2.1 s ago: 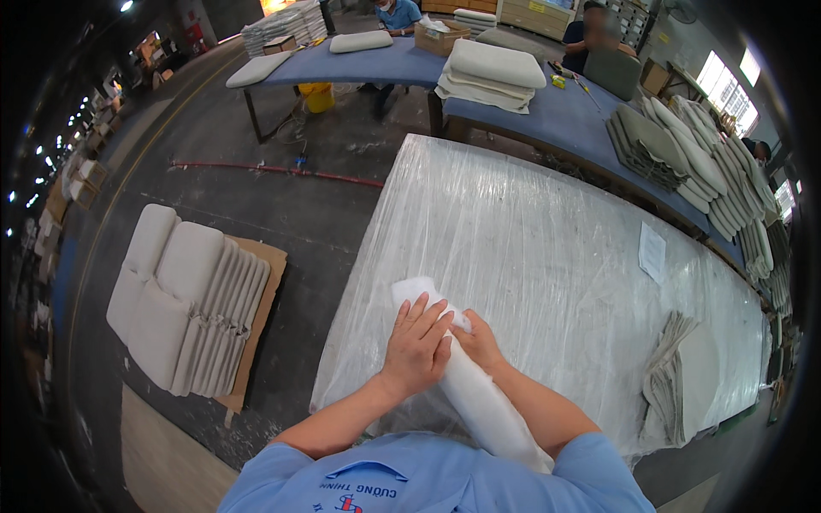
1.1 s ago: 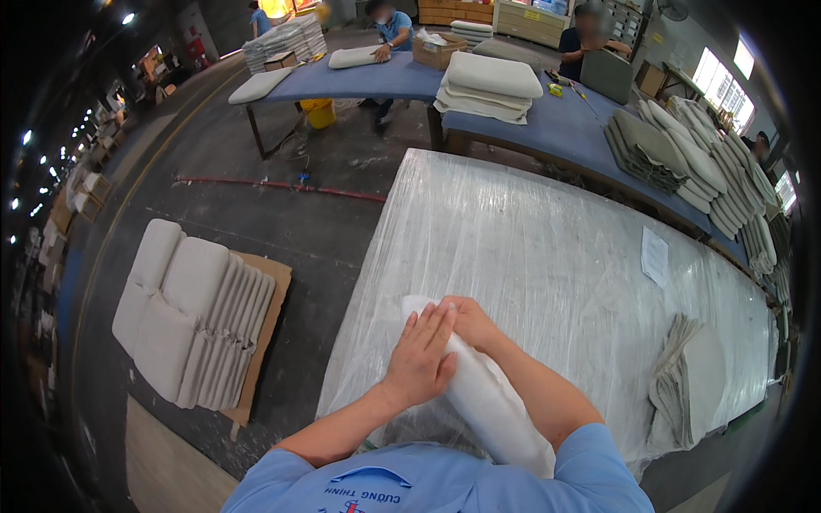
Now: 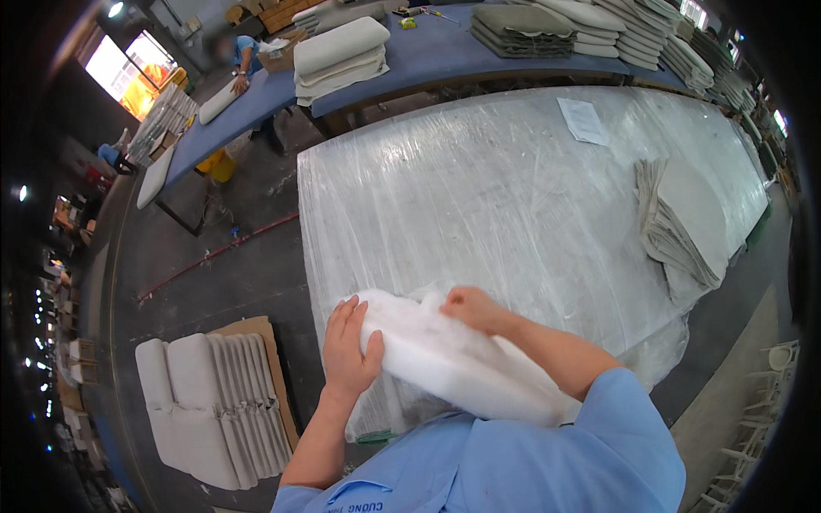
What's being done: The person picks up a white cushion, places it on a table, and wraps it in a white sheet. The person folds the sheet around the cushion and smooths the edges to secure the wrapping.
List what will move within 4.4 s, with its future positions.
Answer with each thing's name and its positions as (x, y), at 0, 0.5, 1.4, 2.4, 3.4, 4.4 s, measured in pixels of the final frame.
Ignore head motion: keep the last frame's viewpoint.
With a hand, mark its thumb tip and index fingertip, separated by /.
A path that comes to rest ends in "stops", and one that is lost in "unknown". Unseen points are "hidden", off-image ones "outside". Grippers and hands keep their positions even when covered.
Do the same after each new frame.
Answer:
white padded cushion: (459, 362) (468, 368) (481, 362) (466, 357) (431, 372) (502, 385)
thin strip of white batting: (468, 327) (564, 259) (644, 207) (625, 263) stops
left hand: (376, 337)/(362, 308) (421, 344)/(417, 318) (415, 329)/(416, 309) (411, 301)/(384, 263) (330, 311)/(334, 302) (572, 389)/(548, 346)
right hand: (442, 306)/(449, 309) (573, 193)/(580, 197) (670, 151)/(674, 155) (431, 301)/(415, 302) (395, 370)/(379, 289) (584, 357)/(579, 302)

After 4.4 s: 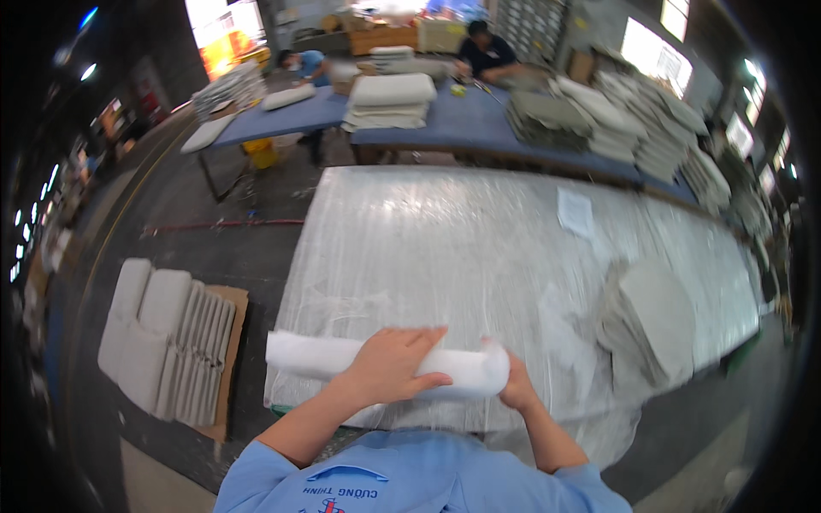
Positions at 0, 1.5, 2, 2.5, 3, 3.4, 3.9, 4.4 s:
white padded cushion: (391, 366) (407, 389) (404, 397) (414, 388) (443, 379) (447, 369) (421, 378) (408, 378)
left hand: (442, 380)/(431, 335) (495, 409)/(517, 381) (493, 422)/(516, 398) (504, 418)/(512, 378) (508, 411)/(502, 342) (504, 401)/(521, 337) (508, 409)/(511, 369) (515, 408)/(511, 369)
right hand: (479, 381)/(489, 335) (492, 368)/(495, 371) (482, 387)/(480, 387) (445, 368)/(451, 368) (513, 363)/(510, 364) (493, 358)/(493, 366) (444, 367)/(444, 367) (475, 359)/(476, 359)

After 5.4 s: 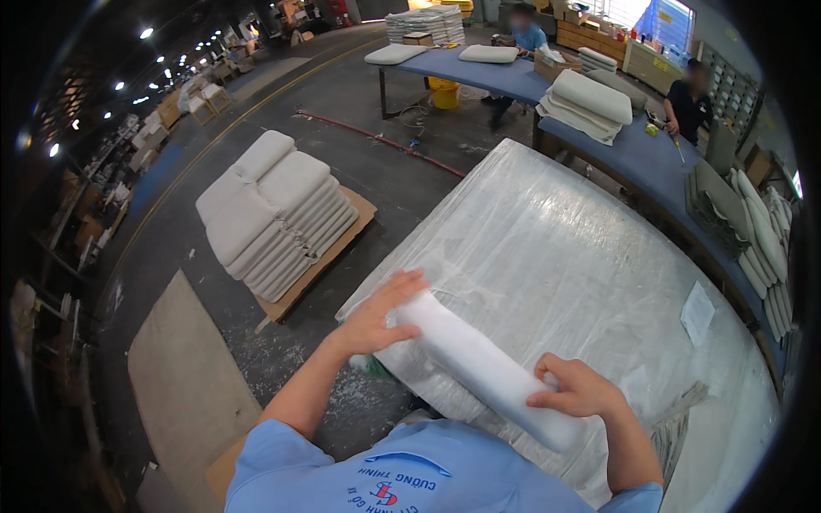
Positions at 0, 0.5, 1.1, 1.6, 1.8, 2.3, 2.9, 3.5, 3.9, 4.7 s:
white padded cushion: (481, 369) (489, 363) (485, 370) (481, 369) (480, 374) (472, 375) (462, 385) (478, 385) (488, 397) (518, 388)
left hand: (423, 334)/(432, 286) (438, 322)/(455, 306) (451, 310)/(454, 317) (451, 325)/(459, 318) (454, 320)/(456, 324) (449, 294)/(467, 301) (430, 350)/(447, 331) (454, 331)/(450, 335) (450, 327)/(451, 330) (496, 415)/(543, 374)
right hand: (528, 398)/(543, 380) (531, 358)/(528, 363) (485, 329)/(490, 331) (476, 317)/(482, 336) (471, 323)/(473, 343) (468, 316)/(469, 329) (451, 324)/(459, 338) (473, 343)/(484, 362) (462, 339)/(471, 355) (587, 392)/(582, 395)

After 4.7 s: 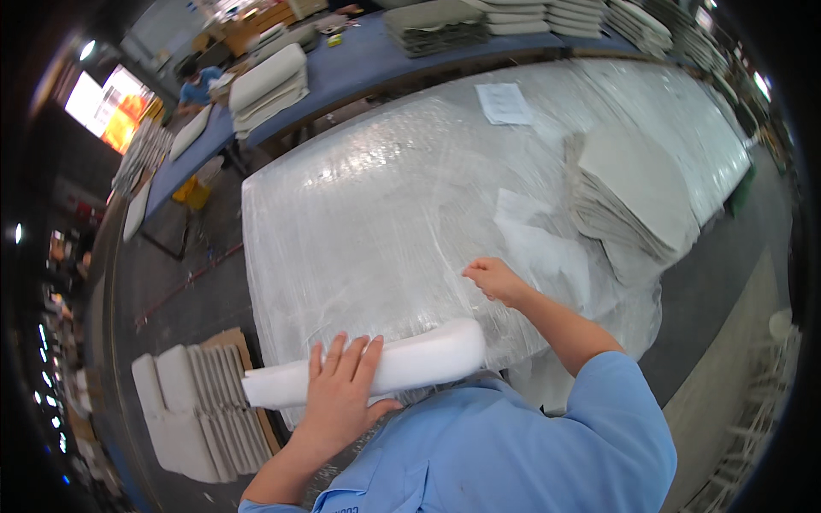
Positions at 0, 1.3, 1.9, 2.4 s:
white padded cushion: (372, 369) (335, 368) (341, 385) (349, 390)
left hand: (390, 399)/(370, 342) (295, 368)/(293, 361) (279, 369)/(269, 345) (288, 381)/(277, 352)
right hand: (464, 275)/(465, 280) (363, 377)/(372, 344) (311, 351)/(337, 357) (372, 324)/(391, 331)

